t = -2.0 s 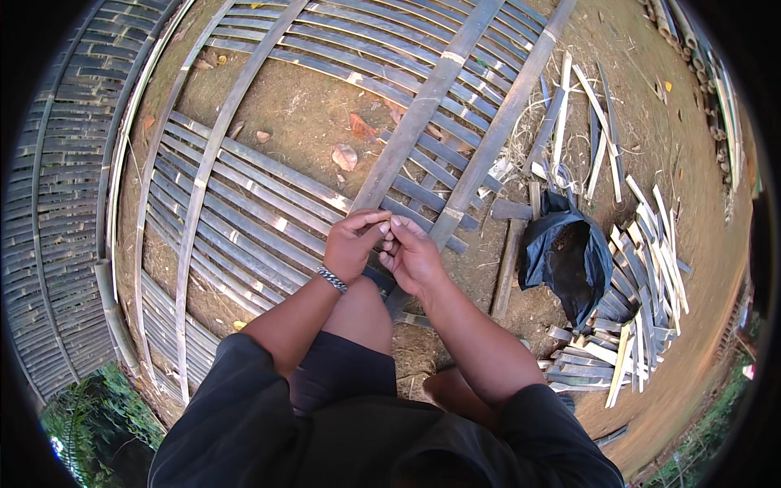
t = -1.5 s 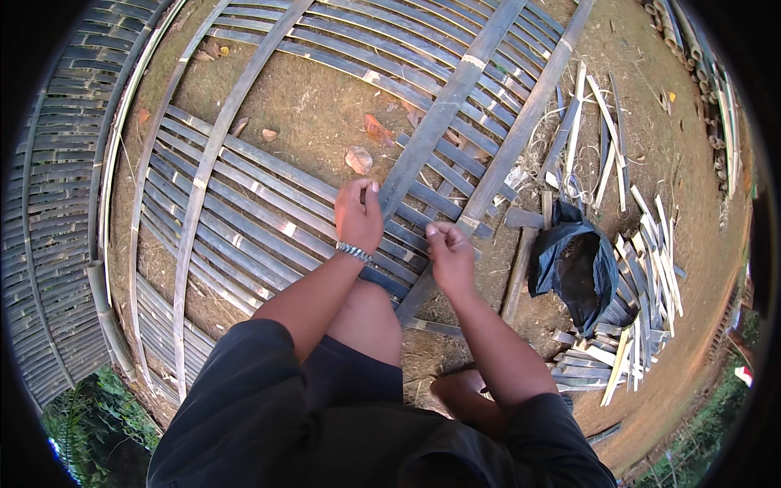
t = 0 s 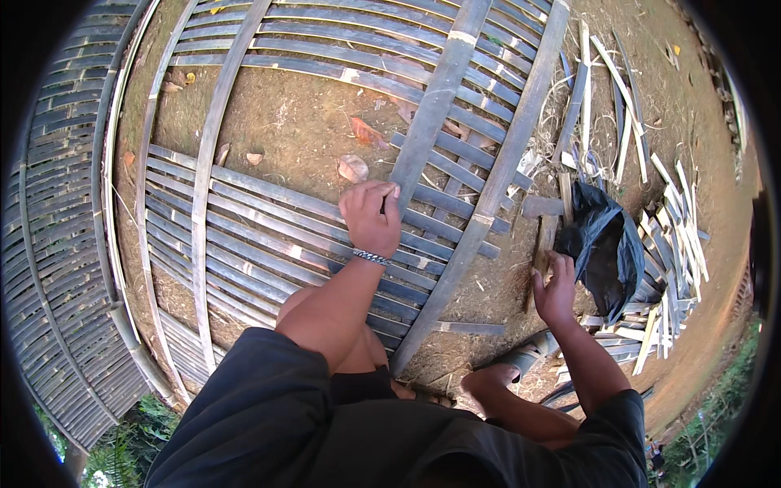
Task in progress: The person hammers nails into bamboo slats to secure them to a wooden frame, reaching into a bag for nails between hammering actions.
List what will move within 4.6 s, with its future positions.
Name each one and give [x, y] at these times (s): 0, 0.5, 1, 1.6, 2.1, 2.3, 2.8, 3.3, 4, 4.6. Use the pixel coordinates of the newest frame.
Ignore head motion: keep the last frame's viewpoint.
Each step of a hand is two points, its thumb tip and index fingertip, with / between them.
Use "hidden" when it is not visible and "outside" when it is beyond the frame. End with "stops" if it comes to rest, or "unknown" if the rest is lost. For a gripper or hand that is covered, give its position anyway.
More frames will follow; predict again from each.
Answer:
hatchet with wooden handle: [544, 238] [547, 234] [556, 236] [451, 213] [511, 204] [529, 194] [531, 203] stops
right hand: [538, 270]/[548, 253] [537, 271]/[552, 253] [545, 270]/[562, 253] [460, 254]/[463, 225] [488, 243]/[497, 232] [503, 225]/[512, 225] [501, 235]/[511, 233] stops

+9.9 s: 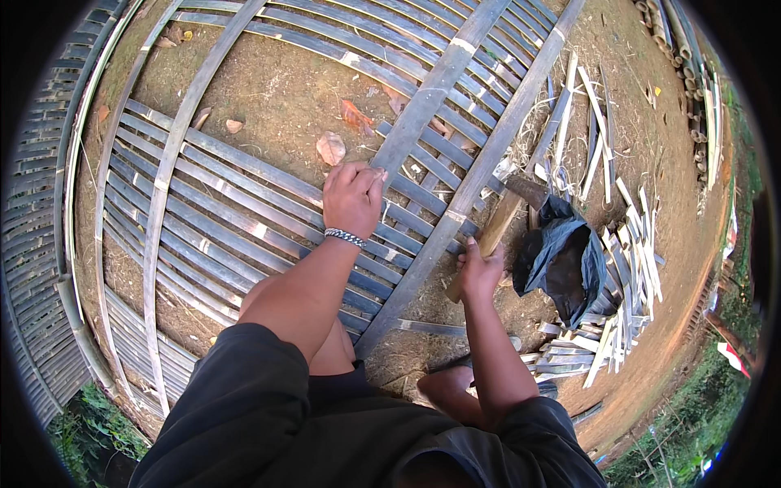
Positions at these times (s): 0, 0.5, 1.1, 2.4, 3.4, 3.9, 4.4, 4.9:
hatchet with wooden handle: [504, 217] [504, 216] [480, 212] [456, 206] [424, 215] [463, 223] [419, 205] [441, 209]
left hand: [379, 178]/[379, 175] [379, 178]/[378, 174] [380, 177]/[379, 174] [380, 177]/[367, 158] [377, 186]/[368, 168] stops
right hand: [470, 239]/[479, 235] [471, 237]/[479, 234] [455, 249]/[465, 241] [445, 245]/[458, 218] [432, 251]/[434, 221] [439, 249]/[443, 217] [439, 238]/[439, 208] [444, 236]/[441, 205]

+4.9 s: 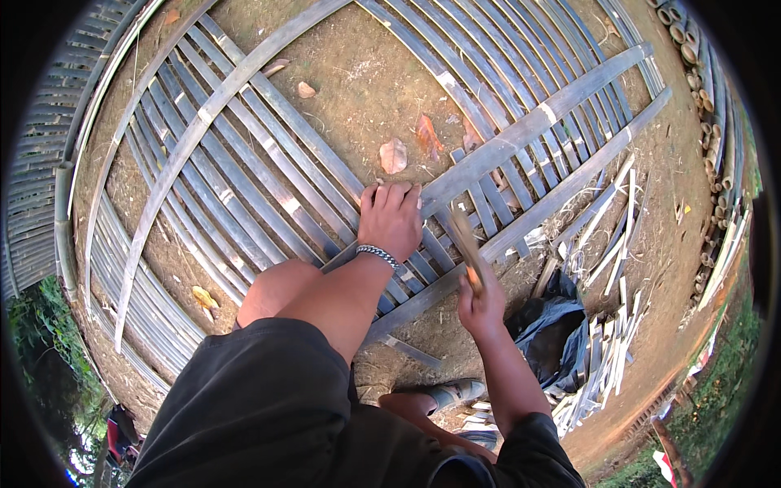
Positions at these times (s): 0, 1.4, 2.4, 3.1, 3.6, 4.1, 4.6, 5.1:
hatchet with wooden handle: [467, 253] [505, 305] [483, 242] [530, 368] [508, 376] [504, 400] [494, 408] [493, 406]
black plastic bag: [550, 334] [550, 334] [550, 334] [550, 334] [550, 334] [553, 341] [534, 316] [538, 323]
left hand: [415, 207]/[416, 187] [413, 209]/[414, 189] [411, 209]/[410, 190] [420, 182]/[408, 177] [429, 200]/[426, 179] [534, 341]/[537, 337] [530, 299]/[529, 297] [540, 307]/[544, 298]
right hand: [460, 277]/[470, 249] [460, 279]/[467, 263] [460, 268]/[470, 253] [512, 393]/[521, 387] [486, 400]/[493, 396] [480, 414]/[483, 411] [472, 423]/[474, 419] [471, 422]/[474, 418]

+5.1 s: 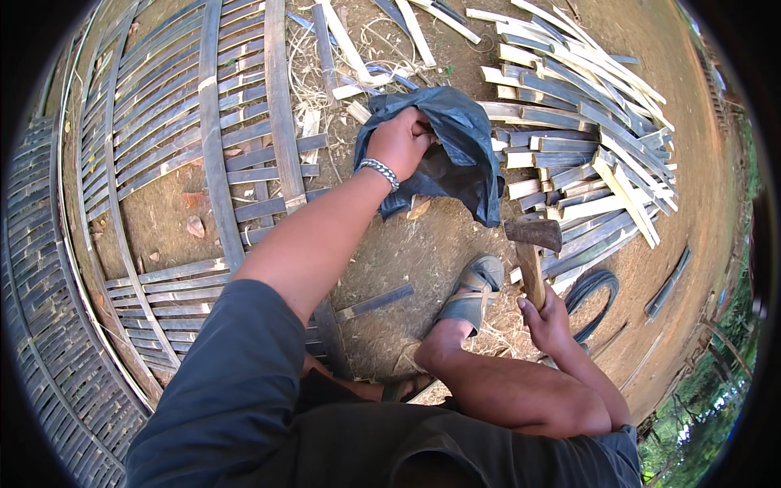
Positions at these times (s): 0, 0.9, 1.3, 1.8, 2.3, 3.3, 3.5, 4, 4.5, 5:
hatchet with wooden handle: [530, 261] [452, 223] [352, 187] [367, 206] [363, 204] [349, 207] [355, 192] [357, 190] [381, 185] [348, 202]
black plastic bag: [437, 151] [418, 153] stops
small metal nail: hidden [348, 258] [302, 203] [309, 195] [308, 193] [311, 193] [311, 194] hidden hidden hidden
left hand: [428, 137]/[424, 126] [343, 257]/[347, 244] [302, 207]/[300, 205] [308, 197]/[304, 197] [308, 195]/[305, 198] [310, 199]/[308, 201] [310, 199]/[307, 201] [310, 210]/[290, 195] [315, 220]/[293, 200] unknown
right hand: [521, 301]/[526, 292] [458, 280]/[466, 262] [353, 241]/[360, 228] [366, 257]/[373, 246] [368, 248]/[376, 234] [365, 236]/[365, 211] [368, 228]/[367, 202] [370, 224]/[370, 199] [364, 228]/[362, 202] [373, 227]/[369, 208]

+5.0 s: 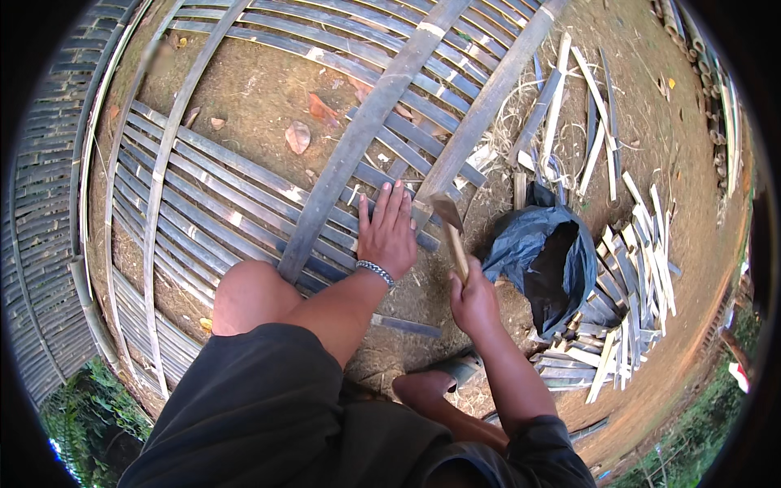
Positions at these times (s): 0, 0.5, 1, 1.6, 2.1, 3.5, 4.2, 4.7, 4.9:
hatchet with wooden handle: [454, 239] [496, 263] [460, 236] [457, 234] [449, 240] [448, 266] [454, 243] [489, 320] [454, 236]
right hand: [459, 275]/[466, 257] [458, 282]/[468, 262] [456, 283]/[465, 263] [459, 276]/[465, 262] [453, 277]/[462, 266] [481, 266]/[477, 253] [464, 278]/[473, 257] [462, 288]/[461, 276] [459, 274]/[463, 251]

